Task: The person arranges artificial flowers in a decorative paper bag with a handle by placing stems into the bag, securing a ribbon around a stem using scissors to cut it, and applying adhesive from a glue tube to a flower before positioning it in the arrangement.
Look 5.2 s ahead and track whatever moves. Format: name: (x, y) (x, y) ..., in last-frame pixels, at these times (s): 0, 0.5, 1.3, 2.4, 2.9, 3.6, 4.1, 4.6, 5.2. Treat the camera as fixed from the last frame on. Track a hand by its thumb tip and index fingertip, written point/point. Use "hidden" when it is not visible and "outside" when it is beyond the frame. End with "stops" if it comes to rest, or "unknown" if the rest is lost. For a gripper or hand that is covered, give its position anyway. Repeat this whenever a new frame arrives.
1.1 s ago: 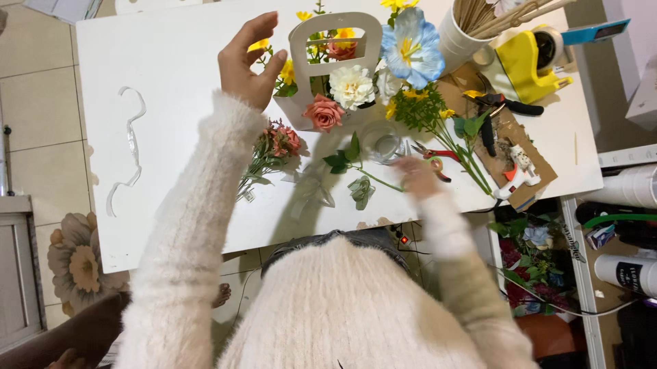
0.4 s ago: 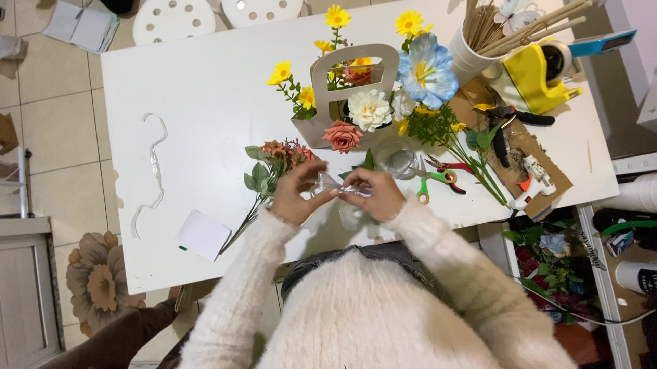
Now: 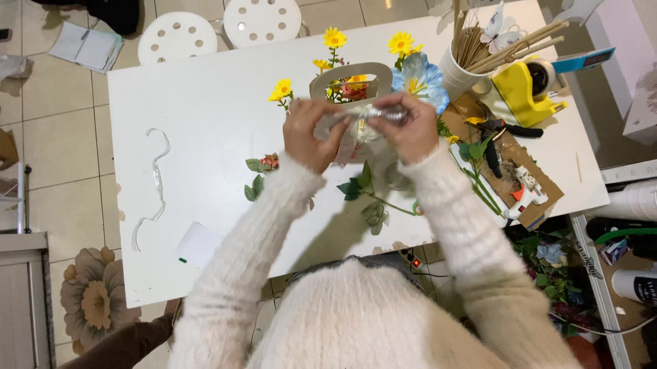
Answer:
sheer silver ribbon bow: (357, 115) (357, 77) (358, 69) (362, 68) (360, 69) (345, 75) (345, 72) (357, 74) (357, 74)
left hand: (348, 118)/(341, 114) (352, 86)/(344, 65) (357, 74)/(353, 54) (353, 66)/(327, 58) (352, 66)/(323, 57) (360, 89)/(327, 56) (290, 128)/(268, 94) (330, 210)/(311, 183) (417, 241)/(397, 243)
right hand: (366, 124)/(373, 107) (364, 79)/(379, 70) (362, 72)/(372, 67) (371, 110)/(397, 78) (372, 104)/(401, 89) (355, 79)/(354, 61) (350, 72)/(349, 60) (415, 208)/(418, 194) (366, 231)/(361, 237)

